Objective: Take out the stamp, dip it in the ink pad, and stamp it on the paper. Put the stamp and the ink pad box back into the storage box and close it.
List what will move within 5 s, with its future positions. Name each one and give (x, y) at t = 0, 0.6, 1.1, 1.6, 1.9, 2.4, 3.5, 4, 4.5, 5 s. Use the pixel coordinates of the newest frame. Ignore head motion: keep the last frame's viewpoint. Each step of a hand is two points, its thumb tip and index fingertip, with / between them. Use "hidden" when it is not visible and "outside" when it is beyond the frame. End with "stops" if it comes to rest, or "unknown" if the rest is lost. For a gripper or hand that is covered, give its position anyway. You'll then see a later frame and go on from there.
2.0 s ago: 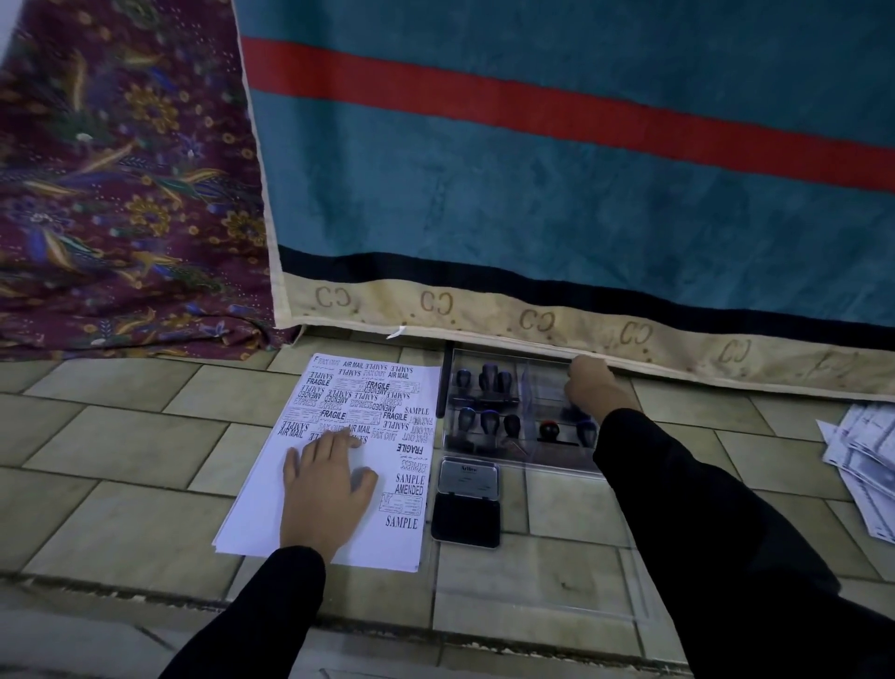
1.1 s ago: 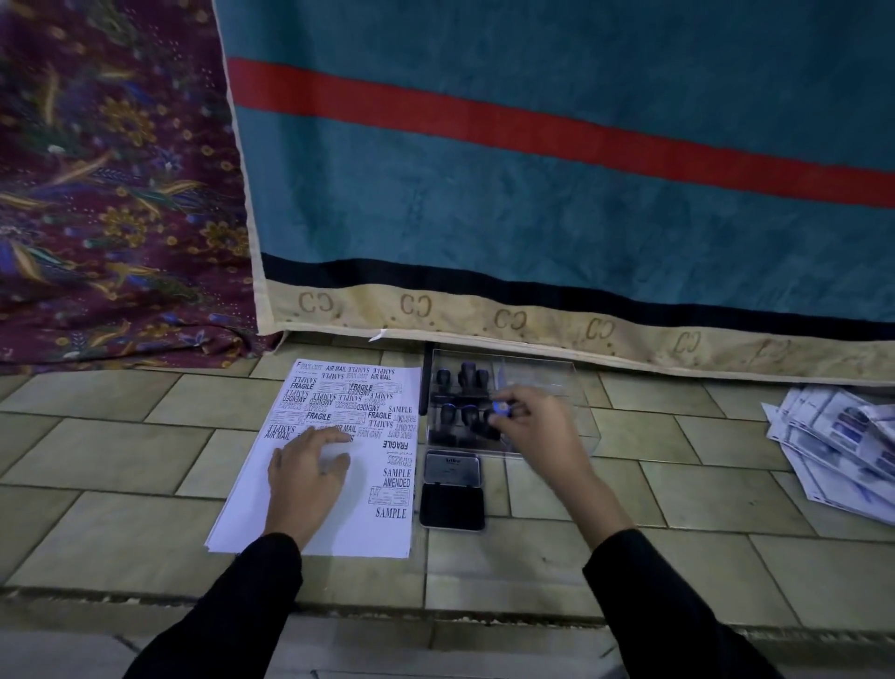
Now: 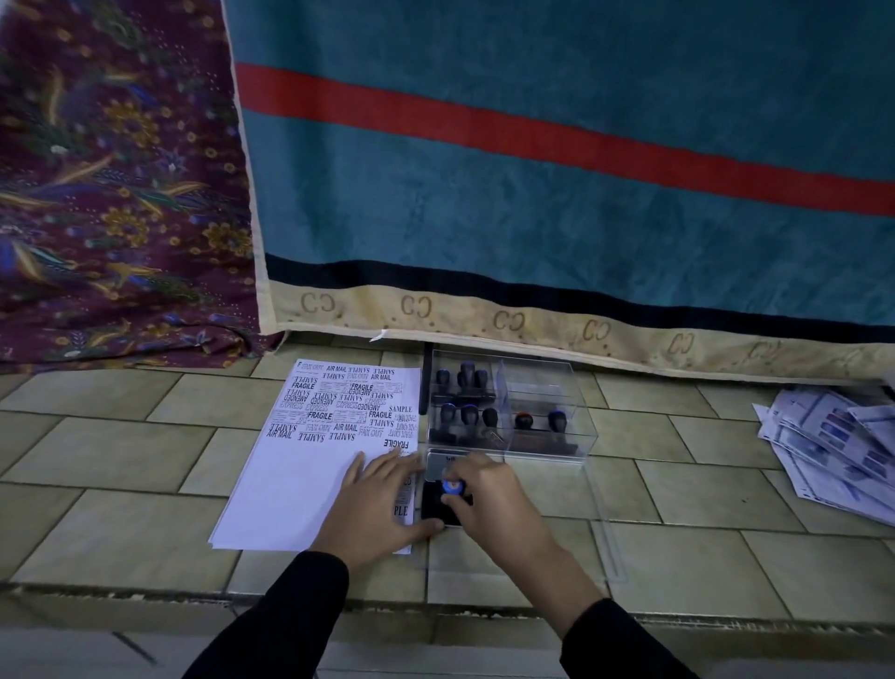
blue-topped rubber stamp: (452, 494) (452, 476) (413, 493) (394, 506) (389, 513) (389, 516) (555, 404) (541, 421) stops
left hand: (444, 520)/(427, 457) (441, 512)/(430, 459) (347, 458)/(341, 430) (347, 457)/(339, 430) (345, 459)/(338, 431) (343, 461)/(336, 432) (346, 460)/(339, 433) (345, 459)/(334, 429) (419, 478)/(401, 429) (453, 521)/(428, 427)
right hand: (447, 488)/(447, 473) (445, 472)/(448, 459) (407, 487)/(408, 473) (387, 499)/(387, 475) (386, 505)/(386, 492) (391, 513)/(390, 507) (554, 399)/(555, 396) (569, 404)/(554, 392) (483, 459)/(486, 466) (479, 460)/(484, 460)

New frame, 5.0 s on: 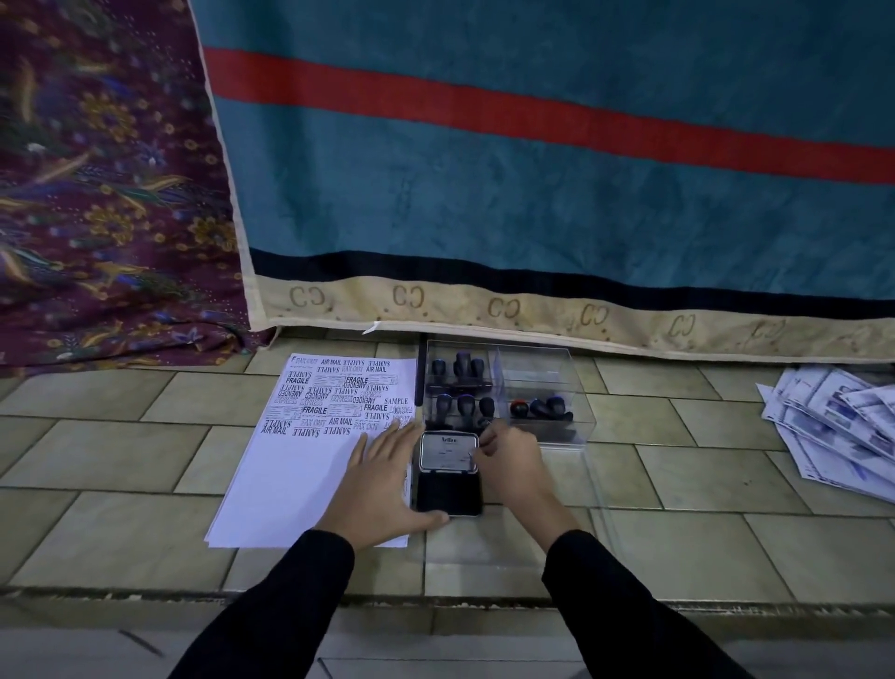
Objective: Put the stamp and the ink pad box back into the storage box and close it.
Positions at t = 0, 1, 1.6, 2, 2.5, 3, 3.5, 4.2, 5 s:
Artline ink pad: (449, 476) (450, 480) (462, 435) (533, 359) (526, 375) stops
clear plastic lid: (512, 507) (512, 507) (512, 507) (512, 507) (512, 507) (512, 507) (511, 502) (508, 377) (504, 379)
left hand: (449, 513)/(422, 419) (383, 417)/(374, 406) (370, 429)/(360, 415) (368, 431)/(359, 418) (366, 430)/(361, 418) (359, 418)/(347, 402) (423, 463)/(412, 465) (430, 372)/(421, 357) (427, 380)/(423, 365)
right hand: (476, 451)/(480, 451) (445, 497)/(441, 459) (461, 460)/(457, 421) (535, 376)/(535, 350) (539, 392)/(531, 374) (545, 363)/(542, 359) (592, 485)/(607, 485) (595, 384)/(585, 379) (576, 389)/(571, 383)

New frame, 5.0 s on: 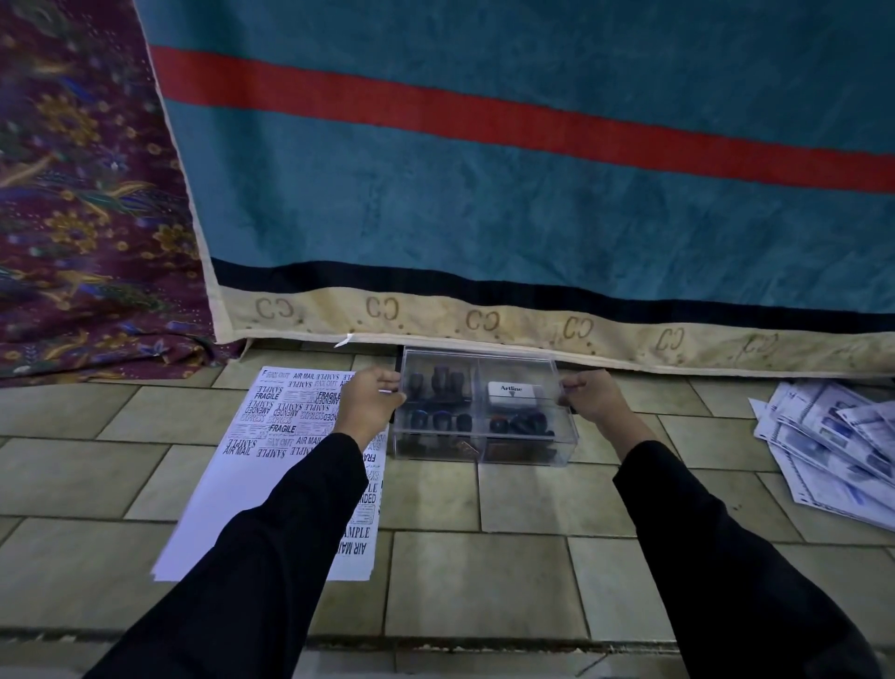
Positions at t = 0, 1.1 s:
blue-topped rubber stamp: (519, 424) (526, 474)
Artline ink pad: (512, 393) (519, 435)
clear plastic lid: (482, 395) (486, 444)
clear plastic storage box: (482, 413) (486, 463)
left hand: (400, 396)/(397, 380) (389, 447)/(392, 428)
right hand: (558, 405)/(554, 398) (572, 463)/(567, 455)

